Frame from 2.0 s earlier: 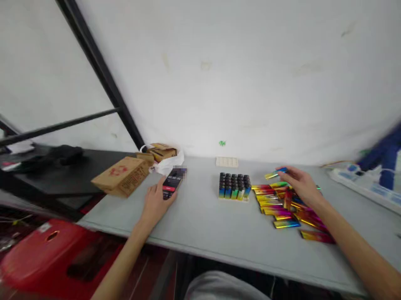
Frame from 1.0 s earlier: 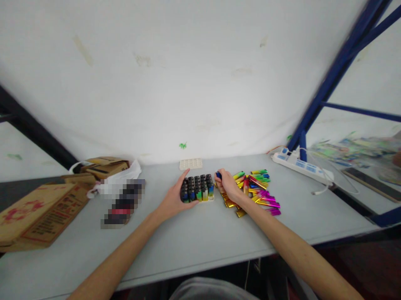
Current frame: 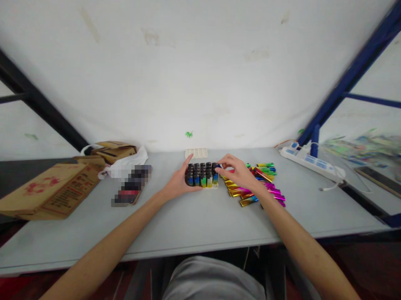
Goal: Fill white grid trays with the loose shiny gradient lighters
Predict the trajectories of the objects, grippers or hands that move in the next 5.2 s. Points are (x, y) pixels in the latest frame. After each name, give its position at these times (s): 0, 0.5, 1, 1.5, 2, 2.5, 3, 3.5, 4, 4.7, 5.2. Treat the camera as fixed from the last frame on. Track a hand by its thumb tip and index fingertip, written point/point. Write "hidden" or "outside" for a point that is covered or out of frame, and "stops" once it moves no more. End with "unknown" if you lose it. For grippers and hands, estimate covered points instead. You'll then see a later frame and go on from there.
white grid tray filled with lighters: (202, 178) (202, 179) (202, 178) (201, 180) (202, 182) (197, 159) (199, 156) stops
white grid tray: (197, 153) (197, 153) (197, 153) (194, 154) (212, 148) (210, 190) (209, 189) (209, 188) (209, 185) stops
blue-gold gradient lighter: (218, 170) (216, 179) (217, 179) (215, 182) (215, 182) (208, 159) (209, 155) stops
red-gold gradient lighter: hidden hidden hidden hidden hidden hidden hidden (226, 172) (226, 165) (220, 164) (222, 166)
left hand: (202, 187)/(191, 153) (202, 188)/(192, 156) (202, 188)/(191, 155) (199, 190)/(190, 156) (201, 193)/(192, 158) (197, 167)/(188, 141) (196, 169)/(194, 156) (200, 199)/(199, 180) (199, 197)/(200, 178) (203, 200)/(202, 180) (202, 200)/(201, 178)
right hand: (216, 170)/(217, 170) (218, 181)/(221, 180) (216, 183)/(226, 186) (199, 161)/(199, 154) (213, 154)/(218, 149) (215, 200)/(212, 183) (238, 177)/(232, 171) (237, 173)/(234, 174) (230, 160)/(229, 160) (218, 157)/(221, 166) (216, 165)/(222, 174)

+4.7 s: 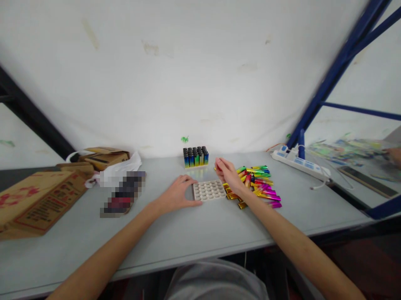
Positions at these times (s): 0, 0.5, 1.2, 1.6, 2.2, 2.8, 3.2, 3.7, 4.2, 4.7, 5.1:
red-gold gradient lighter: (218, 167) (220, 169) (199, 177) (198, 177) stops
red-gold gradient lighter: hidden hidden hidden hidden (221, 172) (217, 166) (215, 165) (216, 167) (219, 167) (218, 168) (206, 178)
right hand: (216, 159)/(219, 169) (213, 168)/(219, 177) (197, 177)/(202, 180) (196, 180)/(200, 181) (219, 171)/(220, 167) (214, 166)/(216, 161) (212, 167)/(212, 163) (213, 163)/(211, 162) (211, 163)/(218, 174) (211, 165)/(216, 174) (202, 175)/(207, 180)

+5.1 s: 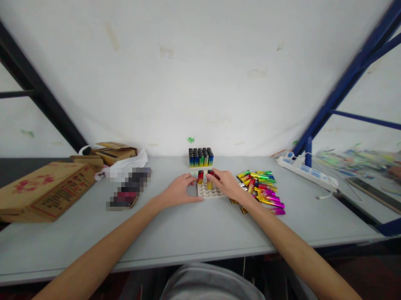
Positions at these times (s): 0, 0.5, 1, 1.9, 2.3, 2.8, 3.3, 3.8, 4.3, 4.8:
red-gold gradient lighter: (210, 179) (203, 178) (200, 178) (200, 178) (200, 178) (200, 178) (200, 178) (200, 178) (200, 178) hidden
silver-gold gradient lighter: hidden hidden (244, 174) (224, 171) (218, 175) (219, 175) (218, 175) (215, 177) (202, 182) (201, 180)
right hand: (206, 175)/(211, 181) (200, 182)/(204, 179) (239, 178)/(237, 177) (222, 167)/(222, 171) (215, 169)/(212, 171) (217, 168)/(221, 178) (217, 167)/(221, 180) (214, 173)/(207, 179) (209, 178)/(204, 186) (228, 167)/(225, 167)

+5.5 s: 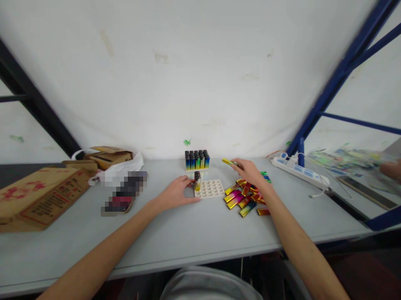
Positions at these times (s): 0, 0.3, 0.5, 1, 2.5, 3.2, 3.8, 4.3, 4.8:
green-gold gradient lighter: (230, 163) (223, 168) (220, 171) (221, 174) (200, 185) stops
silver-gold gradient lighter: hidden hidden hidden hidden hidden (236, 186) (219, 177) (219, 174) (216, 176)
right hand: (232, 165)/(230, 164) (221, 163)/(220, 166) (216, 165)/(215, 171) (215, 171)/(221, 179) (198, 189)/(202, 190) (236, 187)/(233, 184) (224, 176)/(224, 174) (215, 168)/(213, 172) (212, 178)/(218, 184)

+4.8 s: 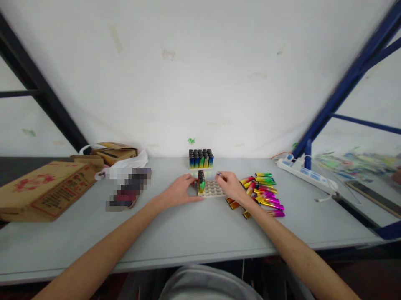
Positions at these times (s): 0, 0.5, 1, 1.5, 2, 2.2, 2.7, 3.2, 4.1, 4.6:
silver-gold gradient lighter: (219, 176) (218, 178) (211, 188) (203, 188) stops
red-gold gradient lighter: hidden hidden hidden hidden hidden hidden (248, 179) (242, 176) (227, 173) (225, 175)
right hand: (216, 177)/(222, 183) (213, 178)/(220, 185) (207, 182)/(215, 189) (202, 189)/(206, 192) (204, 193)/(210, 193) (231, 176)/(232, 177) (252, 186)/(247, 181) (248, 182)/(249, 181) (225, 164)/(227, 175) (218, 174)/(225, 181)

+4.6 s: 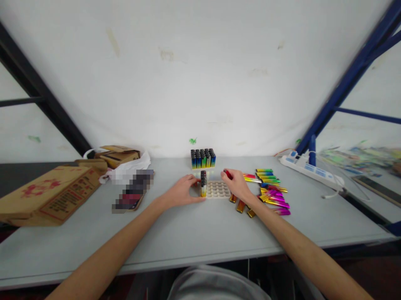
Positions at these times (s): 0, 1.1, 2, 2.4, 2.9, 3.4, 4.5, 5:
red-gold gradient lighter: (228, 174) (214, 176) (209, 177) stops
green-gold gradient lighter: (264, 170) (264, 170) (259, 170) (257, 170) (237, 162) (224, 168) (226, 175) (218, 181)
right hand: (221, 173)/(229, 180) (214, 174)/(217, 178) (250, 164)/(242, 159) (260, 172)/(255, 169) (237, 161)/(235, 156) (222, 171)/(217, 176) (218, 173)/(223, 181) (215, 175)/(221, 183)

